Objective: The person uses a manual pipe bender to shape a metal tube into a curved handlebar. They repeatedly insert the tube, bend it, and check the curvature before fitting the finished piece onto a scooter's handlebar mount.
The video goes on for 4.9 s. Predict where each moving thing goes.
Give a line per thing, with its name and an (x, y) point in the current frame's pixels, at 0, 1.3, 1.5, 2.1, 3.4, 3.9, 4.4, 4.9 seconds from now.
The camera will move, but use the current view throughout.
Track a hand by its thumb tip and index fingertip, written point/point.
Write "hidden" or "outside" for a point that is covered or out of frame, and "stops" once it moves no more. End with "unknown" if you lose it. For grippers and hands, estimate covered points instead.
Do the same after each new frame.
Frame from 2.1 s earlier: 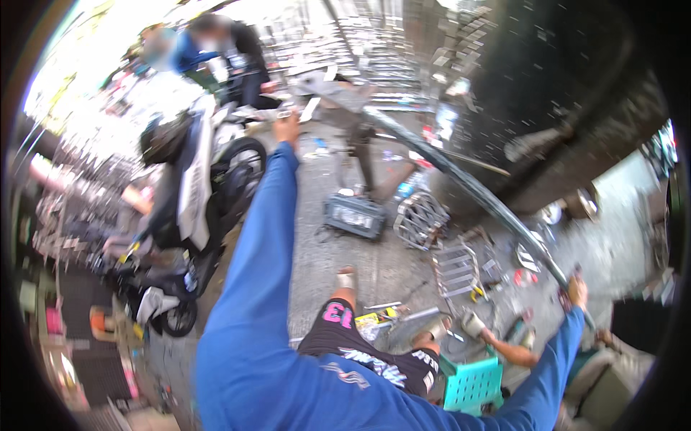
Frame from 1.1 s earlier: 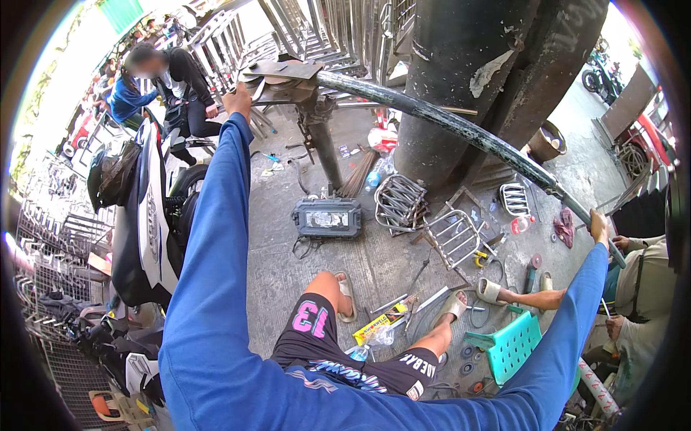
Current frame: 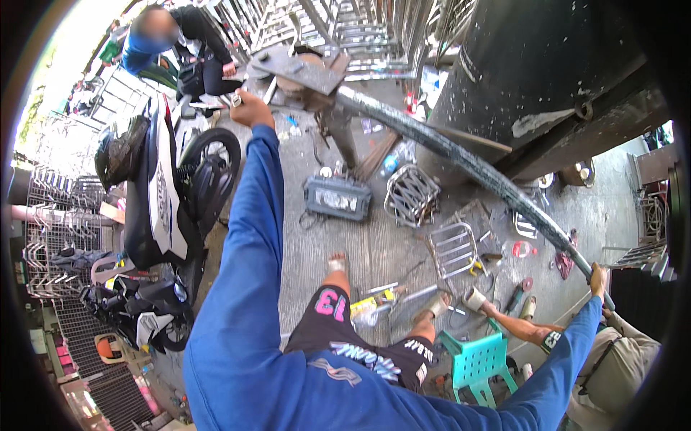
long dark pipe bender lever: (464, 159) (463, 155) (468, 152) (497, 105) (475, 150) (478, 153) (490, 149) (466, 161)
left hand: (240, 92)/(252, 98) (257, 83)/(264, 96) (257, 82)/(266, 94) (273, 79)/(273, 92) (261, 81)/(270, 93) (258, 80)/(269, 93) (257, 72)/(267, 86) (256, 79)/(266, 93)
right hand: (595, 263)/(592, 273) (580, 289)/(579, 285) (581, 288)/(580, 285) (586, 249)/(584, 257) (571, 266)/(571, 265) (569, 266)/(569, 263) (570, 274)/(571, 269) (560, 283)/(560, 280)

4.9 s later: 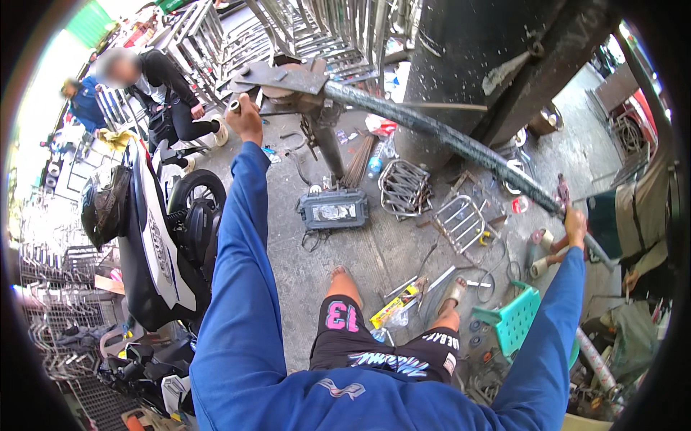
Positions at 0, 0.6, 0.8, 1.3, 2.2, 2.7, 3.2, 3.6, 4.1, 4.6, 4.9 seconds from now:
long dark pipe bender lever: (448, 135) (435, 129) (439, 129) (443, 125) (461, 87) (471, 62) (457, 116) (463, 119) (439, 139) (419, 99) (414, 91)
left hand: (242, 94)/(254, 106) (238, 98)/(252, 104) (240, 96)/(256, 105) (243, 93)/(257, 103) (262, 83)/(264, 93) (256, 75)/(261, 81) (250, 83)/(259, 98) (248, 81)/(258, 95) (252, 94)/(256, 110) (261, 105)/(266, 118) (251, 132)/(258, 144)
right hand: (570, 211)/(569, 208) (570, 189)/(569, 187) (568, 199)/(568, 197) (569, 200)/(568, 198) (584, 188)/(584, 192) (596, 186)/(590, 191) (577, 200)/(577, 198) (578, 216)/(578, 214) (570, 197)/(571, 196) (461, 108)/(466, 108) (466, 92)/(469, 97)

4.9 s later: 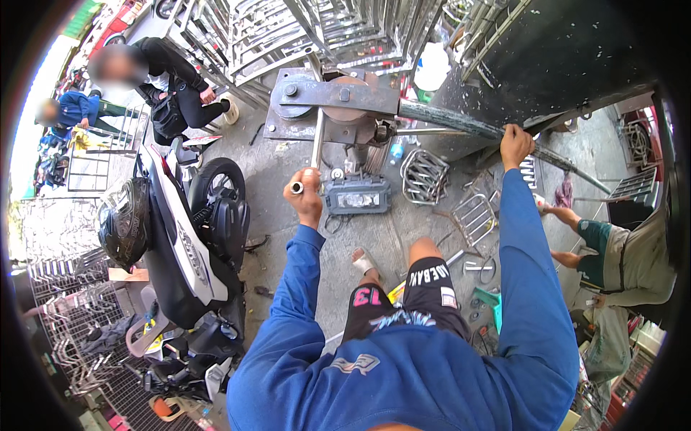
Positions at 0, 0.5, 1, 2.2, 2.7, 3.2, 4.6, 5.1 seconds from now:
bent silver metal tube: (320, 127) (317, 126) (325, 94) (327, 83) (331, 87) (332, 87) (321, 102) (323, 116)
left hand: (308, 167)/(314, 178) (287, 175)/(296, 182) (319, 144)/(316, 142) (329, 47)/(331, 55) (325, 42)/(330, 53) (331, 44)/(334, 56) (335, 132)/(322, 143) (339, 147)/(335, 164)
right hand: (509, 125)/(509, 128) (507, 117)/(517, 117) (508, 122)/(496, 118) (325, 130)/(331, 141) (367, 142)/(352, 151) (429, 143)/(427, 149) (474, 113)/(472, 117) (472, 117)/(471, 121)

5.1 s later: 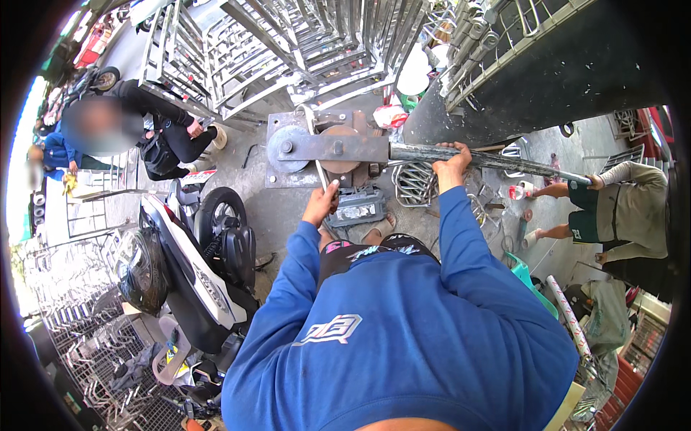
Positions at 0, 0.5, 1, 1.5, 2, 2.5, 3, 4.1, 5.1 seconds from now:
bent silver metal tube: (317, 156) (312, 149) (320, 170) (305, 184) (296, 181) (287, 185) (273, 187) (236, 169) (287, 250)
long dark pipe bender lever: (453, 156) (456, 153) (458, 152) (456, 149) (456, 164) (457, 172) (456, 173) (455, 160) (467, 159)
left hand: (336, 185)/(335, 200) (332, 185)/(327, 192) (330, 203)/(317, 206) (296, 226)/(287, 222) (290, 201)/(281, 203) (271, 206)/(269, 200) (254, 201)/(253, 195) (230, 221)/(230, 215) (268, 291)/(233, 289)
right hand: (457, 141)/(456, 144) (458, 138)/(456, 142) (459, 138)/(457, 141) (459, 135)/(458, 139) (460, 149)/(460, 151) (461, 160)/(462, 164) (464, 160)/(464, 163) (461, 148)/(473, 161) (354, 212)/(328, 187)

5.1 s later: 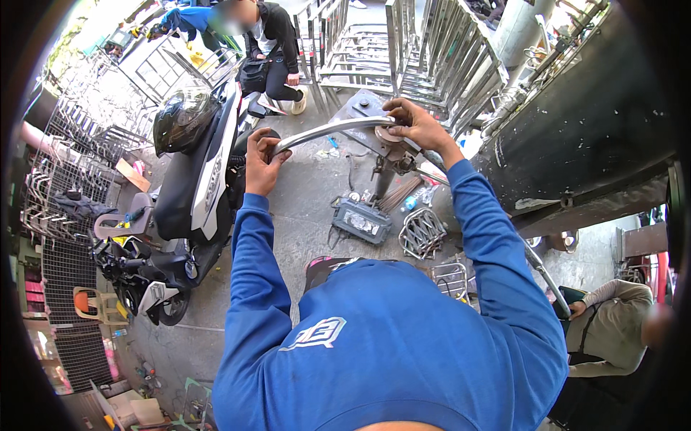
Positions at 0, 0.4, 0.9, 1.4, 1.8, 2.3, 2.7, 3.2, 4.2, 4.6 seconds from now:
bent silver metal tube: (333, 127) (320, 138) (322, 141) (362, 152) (359, 153) (349, 149) (334, 156) (324, 126) (336, 120) (335, 129)
left hand: (290, 153)/(271, 131) (278, 161)/(264, 138) (279, 141)/(280, 125) (333, 167)/(332, 155) (326, 212)/(343, 184) (308, 195)/(312, 186) (291, 162)/(290, 157) (297, 75)/(295, 87) (317, 79)/(313, 89) (310, 87)/(307, 96)
right hand: (390, 132)/(386, 108) (381, 148)/(383, 122) (372, 178)/(374, 155) (366, 173)/(354, 175) (358, 183)/(345, 186) (352, 165)/(338, 159) (329, 163)/(322, 162) (324, 124)/(319, 124) (337, 114)/(324, 119) (473, 219)/(459, 227)

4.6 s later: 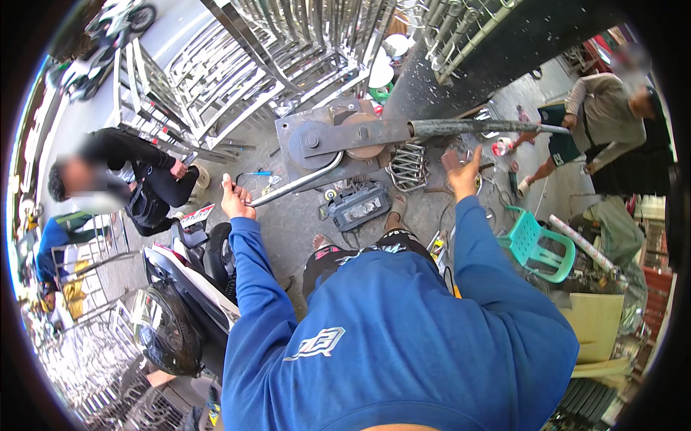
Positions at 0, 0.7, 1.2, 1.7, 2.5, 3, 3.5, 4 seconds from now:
bent silver metal tube: (294, 185) (286, 188) (294, 196) (292, 197) (327, 193) (344, 170) (346, 160) (339, 167)
long dark pipe bender lever: (464, 126) (466, 162) (456, 124) (464, 175) (452, 117) (464, 144) (453, 114) (449, 115)
left hand: (223, 175)/(232, 186) (220, 171)/(230, 182) (224, 196)/(238, 204) (229, 204)/(244, 209) (278, 240)/(299, 247) (342, 226)/(351, 229) (391, 197)/(388, 200) (325, 221)/(338, 212)
right hand: (481, 147)/(463, 154) (470, 150)/(469, 153) (458, 112)/(459, 116) (469, 165)/(470, 167) (451, 103)/(451, 108) (461, 132)/(458, 132) (447, 102)/(447, 106) (444, 101)/(446, 106)

